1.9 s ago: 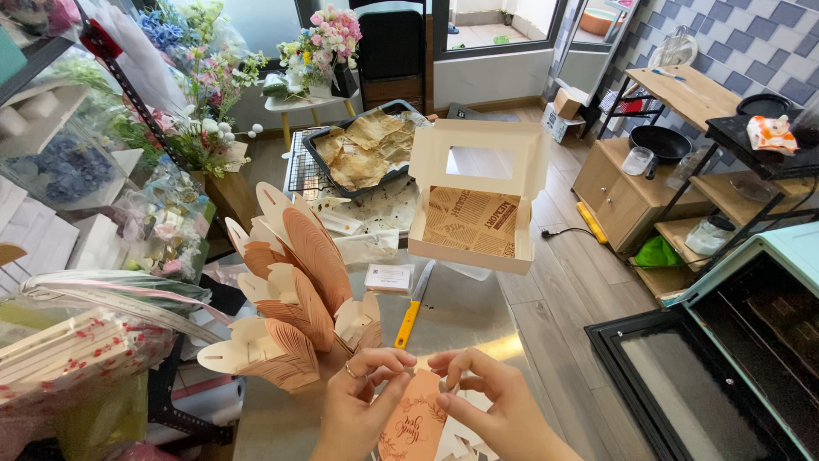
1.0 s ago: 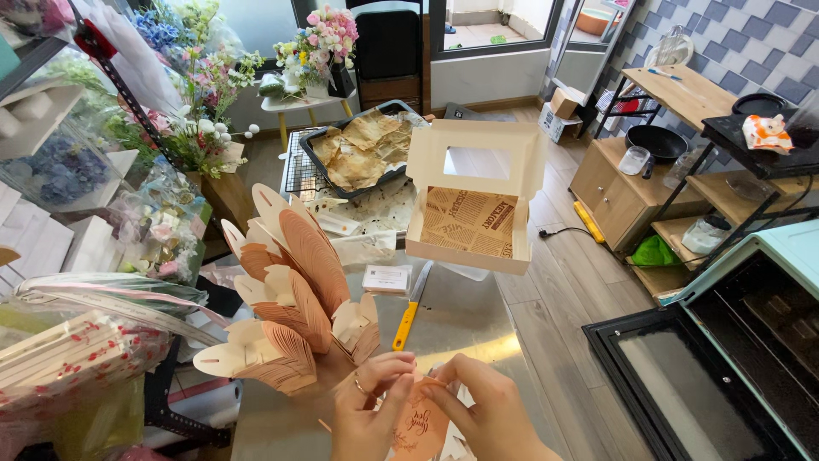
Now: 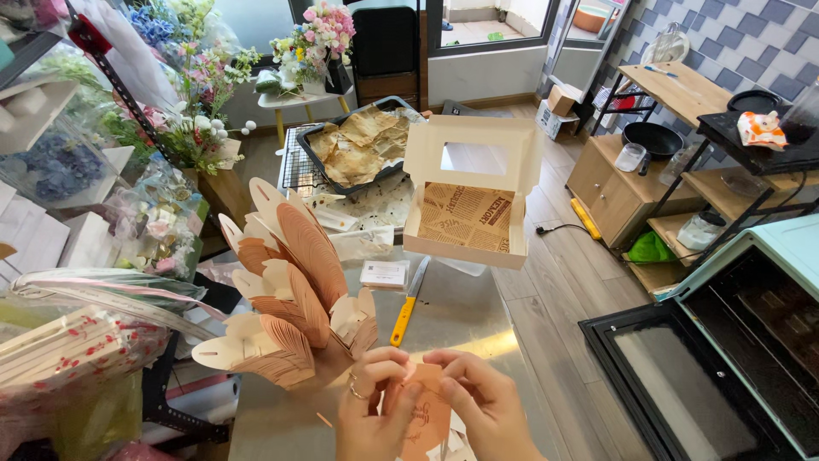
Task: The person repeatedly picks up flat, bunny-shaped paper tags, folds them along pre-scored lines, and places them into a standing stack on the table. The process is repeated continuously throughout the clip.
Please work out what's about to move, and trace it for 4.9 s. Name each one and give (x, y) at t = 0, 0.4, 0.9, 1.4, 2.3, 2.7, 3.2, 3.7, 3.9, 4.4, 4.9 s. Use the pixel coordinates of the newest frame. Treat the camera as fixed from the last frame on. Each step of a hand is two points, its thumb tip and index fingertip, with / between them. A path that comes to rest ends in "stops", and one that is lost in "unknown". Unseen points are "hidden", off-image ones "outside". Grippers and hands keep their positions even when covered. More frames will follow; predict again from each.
peach paper favor box with bunny-shaped flaps: (422, 407) (430, 395) (403, 389) (333, 324) (357, 319) stops
peach paper favor box with bunny-shaped flaps: hidden hidden hidden (433, 411) (433, 411) (433, 411) (452, 408) (463, 392) (456, 396) (435, 392) (452, 409)
left hand: (416, 387)/(402, 376) (448, 419)/(420, 401) (377, 375)/(375, 365) (333, 402)/(328, 395) (362, 413)/(354, 406) (404, 444)/(381, 394) outside/(399, 393) (438, 444)/(400, 359) (435, 409)/(440, 388) (416, 377)/(422, 376) (413, 388)/(431, 371)
right hand: (442, 380)/(443, 385) (440, 391)/(436, 370) (398, 394)/(403, 333) (346, 326)/(318, 325) (382, 323)/(385, 327) (446, 346)/(453, 311) (477, 418)/(503, 373) (499, 359)/(494, 346) (484, 333)/(479, 319) (452, 375)/(446, 353) (451, 380)/(449, 360)

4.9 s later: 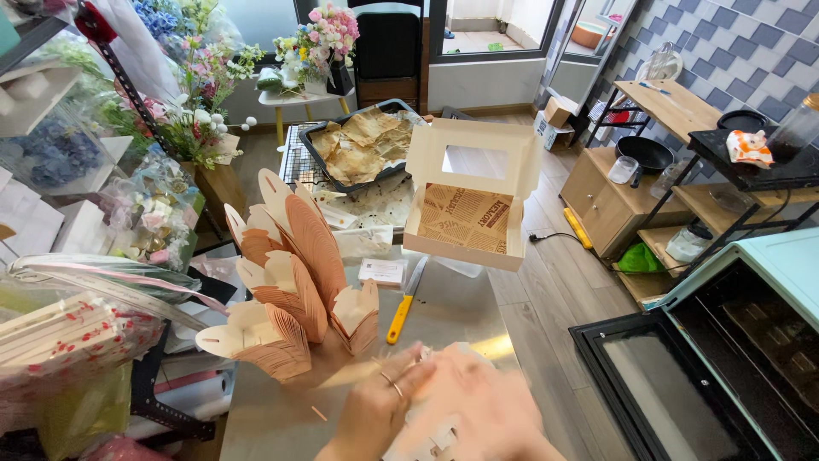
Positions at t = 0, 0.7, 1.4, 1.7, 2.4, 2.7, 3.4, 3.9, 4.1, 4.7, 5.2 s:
peach paper favor box with bunny-shaped flaps: (448, 400) (407, 371) (400, 351) (405, 347) (405, 373) (411, 383) (407, 386) (424, 396) (424, 401) (436, 388) (434, 384)
left hand: (408, 381)/(426, 364) (404, 379)/(419, 366) (404, 378)/(414, 365) (419, 385)/(424, 373) (410, 364)/(422, 351) (399, 373)/(406, 376) (358, 355)/(379, 354) (379, 384)/(389, 336) (396, 403)/(404, 400) (427, 412)/(426, 387) (422, 377)/(419, 372)
right hand: (444, 375)/(442, 356) (438, 364)/(447, 338) (432, 346)/(442, 335) (433, 348)/(442, 324) (431, 352)/(439, 339) (421, 347)/(428, 329) (427, 360)/(424, 311) (453, 365)/(442, 367) (454, 364)/(439, 362) (446, 373)/(434, 365) (457, 365)/(444, 347)

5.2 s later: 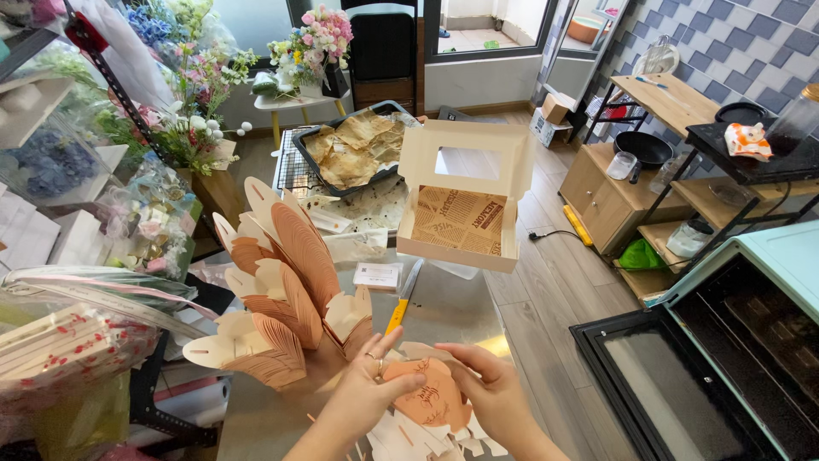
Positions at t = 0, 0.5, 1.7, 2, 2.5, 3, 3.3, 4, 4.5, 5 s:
peach paper favor box with bunny-shaped flaps: (429, 391) (402, 383) (398, 420) (399, 422) (414, 422) (413, 405) (425, 407) (436, 409) (424, 400) (419, 383)
left hand: (419, 383)/(417, 378) (379, 350)/(397, 333) (421, 407)/(381, 380) (417, 407)/(393, 392) (403, 366)/(414, 382) (394, 354)/(396, 356) (400, 350)/(410, 364) (427, 388)/(428, 374) (426, 392)/(410, 375) (436, 407)/(402, 395)
right hand: (454, 370)/(441, 352) (455, 382)/(438, 360) (427, 410)/(444, 399) (427, 418)/(441, 407) (434, 403)/(442, 392) (422, 384)/(430, 367) (440, 369)/(442, 372) (456, 381)/(444, 353) (442, 371)/(421, 362) (427, 382)/(421, 364)

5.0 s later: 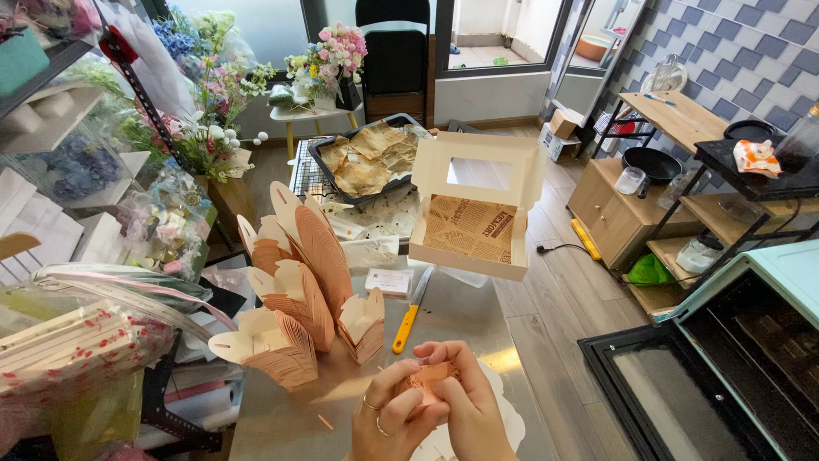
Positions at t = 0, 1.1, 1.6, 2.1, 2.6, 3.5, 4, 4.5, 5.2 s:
peach paper favor box with bunny-shaped flaps: (431, 384) (392, 387) (347, 324) (369, 311) stops
peach paper favor box with bunny-shaped flaps: hidden (441, 410) (441, 410) (441, 410) (443, 408) (443, 363) (388, 352) (390, 354) (405, 336)
left hand: (449, 407)/(416, 393) (350, 374)/(357, 366) (332, 397)/(327, 394) (394, 426)/(383, 415) (428, 417)/(404, 377) (444, 389)/(439, 356) (416, 364)/(418, 358) (432, 379)/(441, 378) (443, 380)/(442, 370)
right hand: (440, 382)/(434, 365) (389, 412)/(396, 337) (352, 324)/(320, 313) (469, 393)/(494, 348) (468, 376)/(466, 358) (460, 361)/(459, 337) (454, 368)/(444, 371) (456, 344)/(464, 317) (439, 349)/(445, 344)

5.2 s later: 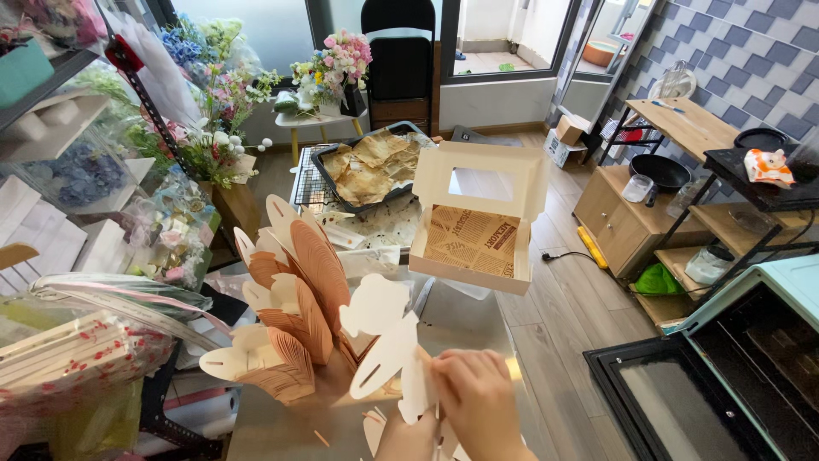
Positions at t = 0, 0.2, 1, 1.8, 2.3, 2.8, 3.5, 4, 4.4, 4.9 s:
peach paper favor box with bunny-shaped flaps: (399, 351) (414, 356) (423, 392) (429, 398) (438, 408) (435, 384) (426, 398) (431, 389) (407, 421) (417, 430)
left hand: (438, 396)/(438, 385) (441, 412)/(438, 404) (396, 368)/(404, 363) (367, 371)/(377, 358) (396, 429)/(416, 364) (428, 401)/(420, 383) (416, 370)/(426, 366) (416, 371)/(423, 363) (409, 402)/(406, 374) (426, 415)/(396, 387)
right hand: (432, 368)/(438, 362) (445, 358)/(448, 338) (426, 340)/(439, 315) (471, 353)/(478, 303) (474, 372)/(467, 370) (462, 376)/(453, 362) (462, 387)/(453, 372) (454, 384)/(460, 343) (462, 409)/(450, 344) (434, 422)/(451, 397)

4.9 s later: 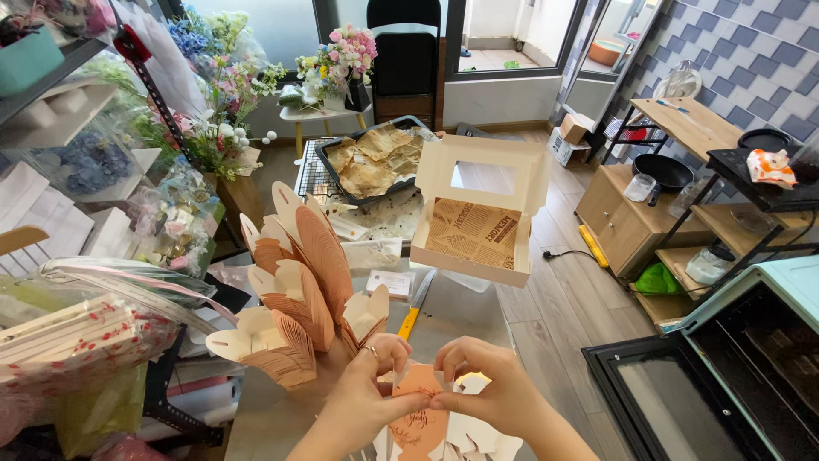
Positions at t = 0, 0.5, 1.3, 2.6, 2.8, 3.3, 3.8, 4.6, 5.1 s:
peach paper favor box with bunny-shaped flaps: (417, 412) (425, 409) (419, 414) (418, 394) (418, 391) (401, 389) (374, 294) (371, 324) (374, 321)
left hand: (426, 399)/(397, 372) (429, 395)/(417, 368) (400, 369)/(413, 372) (431, 401)/(401, 387) (431, 409)/(406, 396) (369, 374)/(363, 367) (341, 394)/(334, 391) (372, 389)/(366, 388) (406, 449)/(393, 412)
right hand: (433, 404)/(451, 381) (438, 382)/(452, 380) (437, 390)/(455, 387) (428, 378)/(422, 370) (424, 384)/(424, 375) (387, 412)/(400, 338) (370, 331)/(338, 308) (378, 339)/(373, 332) (471, 435)/(489, 371)

